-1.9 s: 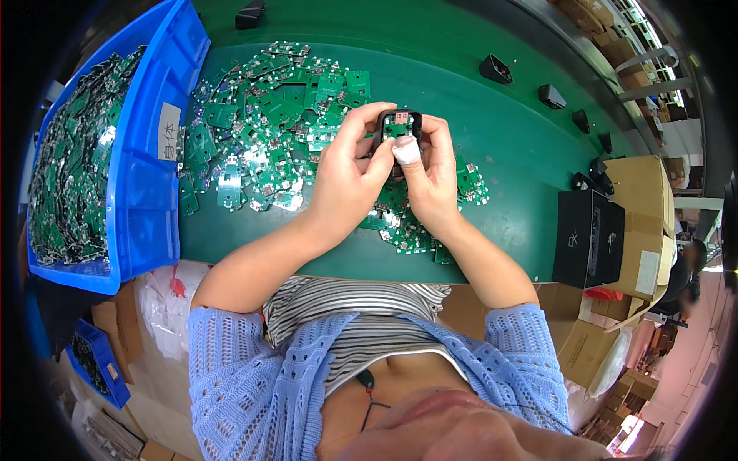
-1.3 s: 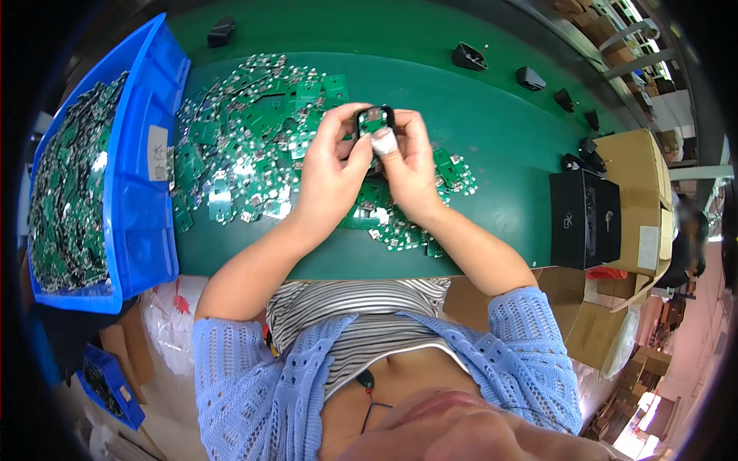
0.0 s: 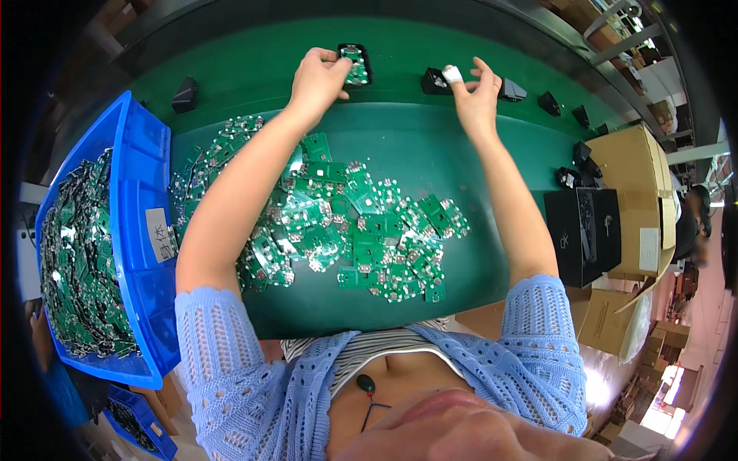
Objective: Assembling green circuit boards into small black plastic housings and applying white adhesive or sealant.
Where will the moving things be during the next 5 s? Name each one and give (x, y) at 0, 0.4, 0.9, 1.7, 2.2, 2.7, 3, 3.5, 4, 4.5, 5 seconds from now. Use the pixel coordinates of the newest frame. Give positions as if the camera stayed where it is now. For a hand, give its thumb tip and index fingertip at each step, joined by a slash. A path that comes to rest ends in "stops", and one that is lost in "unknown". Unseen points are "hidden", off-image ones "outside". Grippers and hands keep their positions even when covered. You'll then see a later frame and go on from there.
black plastic housing: (354, 65) (326, 65) (295, 68) stops
green circuit board: (354, 66) (326, 64) (294, 63) stops
black plastic housing: (436, 81) (429, 89) (361, 197) (276, 182) (338, 239) (354, 212) (309, 221) (305, 250) (309, 241) (321, 237) (332, 250)
left hand: (350, 60)/(339, 54) (362, 57)/(342, 45) (384, 164)/(387, 140) (294, 159)/(297, 140) (316, 210)/(324, 186) (337, 192)/(349, 179) (336, 180)/(352, 171) (370, 221)/(374, 200) (367, 213)/(368, 196) (354, 200)/(348, 188) (366, 215)/(359, 200)
right hand: (447, 77)/(472, 60) (447, 79)/(438, 69) (453, 182)/(448, 143) (437, 201)/(441, 176) (352, 201)/(343, 181) (359, 184)/(352, 182) (396, 196)/(383, 187) (415, 177)/(412, 176) (419, 221)/(407, 212) (412, 197)/(415, 171) (402, 205)/(395, 181)

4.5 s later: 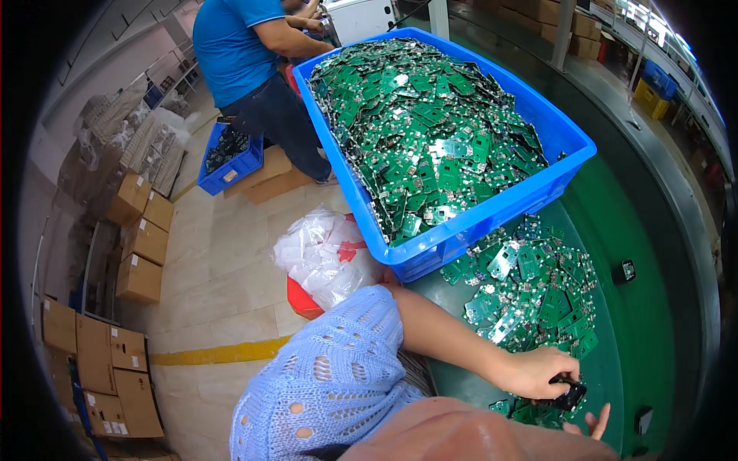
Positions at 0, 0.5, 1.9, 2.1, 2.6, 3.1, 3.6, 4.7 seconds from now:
black plastic housing: (567, 393) (562, 402) (568, 387) (562, 398) (572, 387) (567, 364) (577, 363) (557, 385)
green circuit board: hidden hidden (577, 414) (567, 420) (575, 417) (586, 389) (568, 410) (578, 400)
left hand: (565, 389)/(570, 380) (555, 401)/(564, 392) (557, 400)/(566, 394) (555, 405)/(561, 405) (564, 390)/(570, 391) (567, 368)/(573, 368) (564, 383)/(574, 374) (558, 387)/(562, 387)
right hand: (584, 428)/(598, 420) (563, 420)/(577, 407) (585, 416)/(589, 409) (558, 424)/(576, 418) (579, 431)/(589, 419) (578, 413)/(591, 402) (575, 425)/(585, 412) (575, 418)/(594, 411)

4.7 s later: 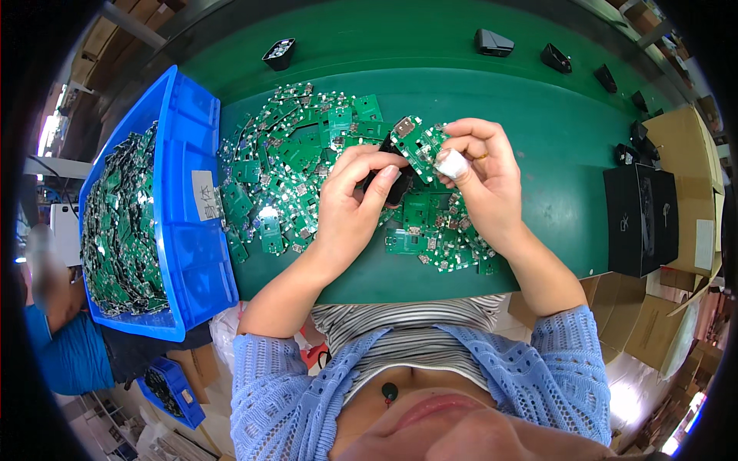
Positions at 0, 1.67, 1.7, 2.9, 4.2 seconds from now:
green circuit board: (420, 148) hidden hidden (412, 162) (412, 167)
left hand: (393, 170)/(399, 163) (396, 183)/(396, 171) (396, 182)/(397, 170) (408, 186)/(402, 132) (402, 188)/(405, 141)
right hand: (447, 157)/(451, 126) (412, 195)/(414, 180) (413, 196)/(415, 181) (436, 182)/(431, 171) (436, 190)/(424, 174)

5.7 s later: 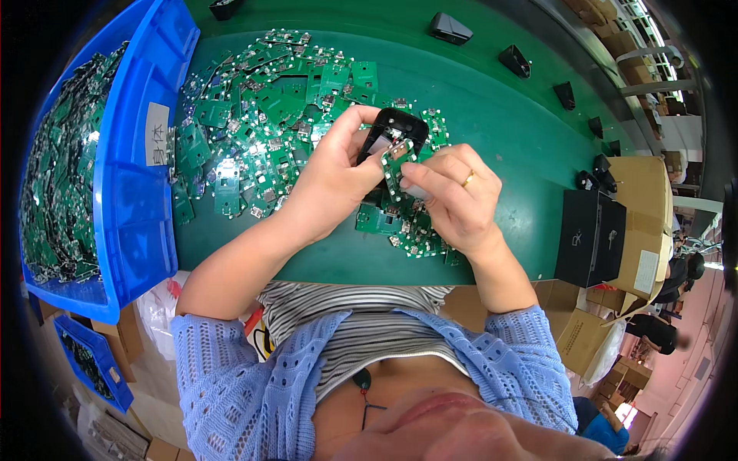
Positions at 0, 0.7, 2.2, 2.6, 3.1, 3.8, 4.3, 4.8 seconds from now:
black plastic housing: (392, 139) (411, 136) (408, 139) (397, 32) outside stops
green circuit board: (399, 165) (418, 138) (410, 140) (399, 30) outside stops
black plastic housing: (451, 29) (451, 29) (451, 29) (439, 27) (420, 24) (427, 94) (381, 129) (374, 124)
left hand: (398, 150)/(398, 126) (410, 157)/(406, 125) (397, 145)/(394, 118) (386, 27)/(371, 19) outside (425, 97)/(421, 85) (372, 117)/(373, 110) (369, 119)/(365, 114)
right hand: (414, 178)/(408, 164) (422, 160)/(428, 152) (410, 168)/(416, 112) (417, 48)/(431, 7) (438, 42)/(442, 24) (485, 100)/(483, 84) (451, 131)/(424, 104) (458, 158)/(470, 132)

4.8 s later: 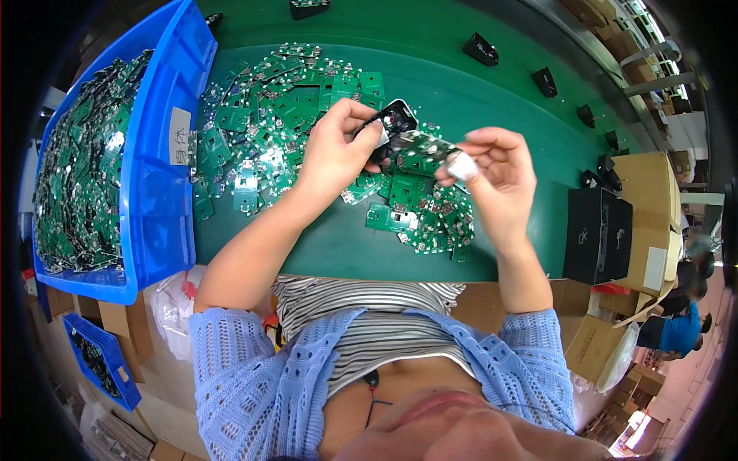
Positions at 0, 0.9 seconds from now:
black plastic housing: (385, 128) (405, 137)
green circuit board: (427, 148) (410, 135)
left hand: (380, 124)/(376, 119) (404, 134)/(396, 119)
right hand: (463, 157)/(472, 132) (429, 157)/(439, 137)

